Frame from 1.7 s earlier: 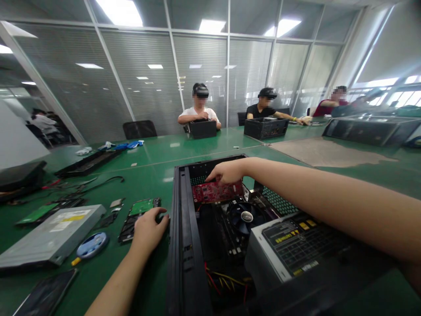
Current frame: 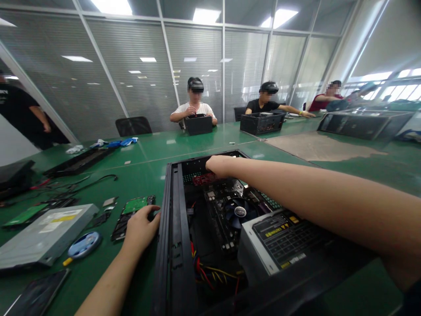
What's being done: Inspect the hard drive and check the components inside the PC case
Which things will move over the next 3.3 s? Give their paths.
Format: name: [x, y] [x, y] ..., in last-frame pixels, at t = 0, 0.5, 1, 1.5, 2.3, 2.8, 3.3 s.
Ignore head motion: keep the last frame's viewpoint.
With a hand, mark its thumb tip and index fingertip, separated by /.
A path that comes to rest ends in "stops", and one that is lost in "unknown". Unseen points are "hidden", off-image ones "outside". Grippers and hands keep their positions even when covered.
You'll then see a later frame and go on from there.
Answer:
red graphics card: [207, 178] [210, 186] [211, 188] [208, 186] [206, 181] [207, 179] [210, 180]
right hand: [219, 176]/[213, 174] [216, 178]/[210, 182] [216, 180]/[211, 184] [214, 178]/[209, 181] [212, 175]/[205, 175] [216, 177]/[210, 175] [218, 177]/[214, 172]

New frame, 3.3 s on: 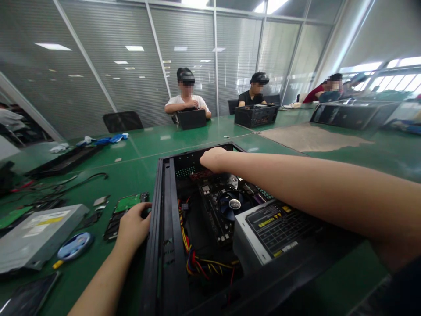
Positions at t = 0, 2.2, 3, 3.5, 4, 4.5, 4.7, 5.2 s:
open black PC case: [233, 230] [233, 230] [233, 230] [233, 230] [228, 219] [188, 175] [182, 163] [180, 155]
left hand: [150, 211]/[153, 206] [153, 209]/[155, 206] [153, 210]/[155, 207] [154, 211]/[155, 208] [143, 209]/[133, 202] [142, 211]/[130, 206] [142, 209]/[125, 209] [145, 211]/[124, 209]
right hand: [212, 171]/[208, 167] [203, 168]/[203, 170] [204, 173]/[204, 174] [211, 190]/[217, 176] [281, 276]/[245, 224] [200, 185]/[197, 162] [191, 171]/[190, 153] [186, 160]/[185, 144]

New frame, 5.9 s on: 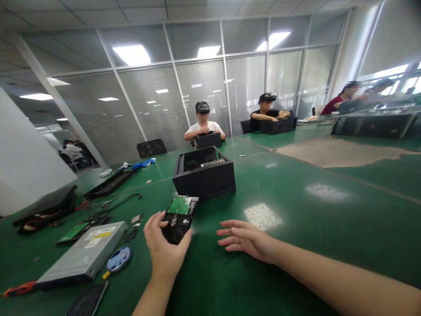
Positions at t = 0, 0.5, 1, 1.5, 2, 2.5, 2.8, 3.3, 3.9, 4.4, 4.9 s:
hard drive with silver top and green circuit board: [178, 219] [220, 230] [222, 231] [231, 236] [226, 233] [221, 236] [225, 247] [228, 243] [220, 233] stops
left hand: [187, 229]/[166, 213] [220, 247]/[216, 219] [220, 253]/[204, 214] [219, 236]/[225, 232] [213, 230]/[217, 227] [211, 231]/[217, 233] [220, 232]/[247, 253] [222, 236]/[228, 235] [219, 233]/[221, 231] [220, 235]/[221, 233] [220, 237]/[222, 233]
right hand: [232, 233]/[224, 226] [233, 234]/[225, 224] [237, 249]/[227, 231] [234, 225]/[229, 223] [239, 212]/[227, 215] [239, 224]/[224, 220] [236, 233]/[231, 221] [235, 221]/[233, 220] [233, 249]/[226, 239] [232, 246]/[228, 240] [232, 245]/[228, 240]

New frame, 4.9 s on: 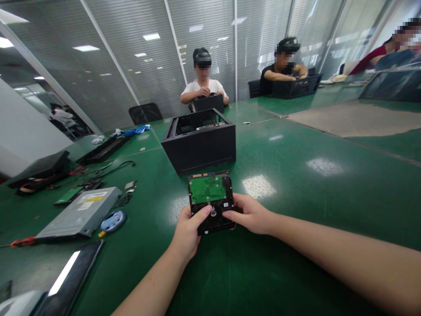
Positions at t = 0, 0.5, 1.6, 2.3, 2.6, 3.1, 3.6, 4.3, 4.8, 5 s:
hard drive with silver top and green circuit board: [212, 203] [213, 203] [223, 197] stops
left hand: [211, 207]/[214, 203] [212, 210]/[214, 204] [218, 209]/[216, 194] [221, 224]/[214, 194] [223, 223]/[214, 192] [226, 223]/[212, 189] [224, 224]/[209, 184] [220, 228]/[207, 184] [216, 236]/[206, 186] [218, 229]/[207, 185]
right hand: [224, 215]/[221, 209] [226, 217]/[221, 209] [232, 187]/[228, 193] [232, 189]/[225, 192] stops

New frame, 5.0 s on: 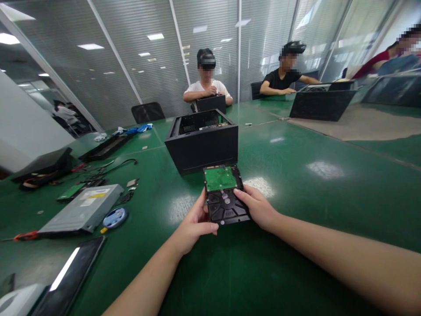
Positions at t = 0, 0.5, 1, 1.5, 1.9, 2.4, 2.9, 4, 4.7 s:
hard drive with silver top and green circuit board: [226, 195] [223, 198] [205, 221] [213, 214] [213, 215] [214, 220] [214, 223] [204, 213] [171, 201]
left hand: [219, 228]/[209, 185] [230, 224]/[214, 186] [182, 203]/[212, 196] [191, 193]/[203, 196] [196, 195]/[190, 187] [200, 202]/[201, 207] [200, 204]/[200, 210] [217, 219]/[209, 195] [184, 203]/[180, 189]
right hand: [234, 190]/[227, 192] [236, 198]/[227, 195] [225, 276]/[200, 226] [223, 254]/[229, 182] [223, 252]/[223, 187] [224, 257]/[216, 194] [223, 263]/[215, 203] [218, 238]/[212, 191] [245, 176]/[230, 174]

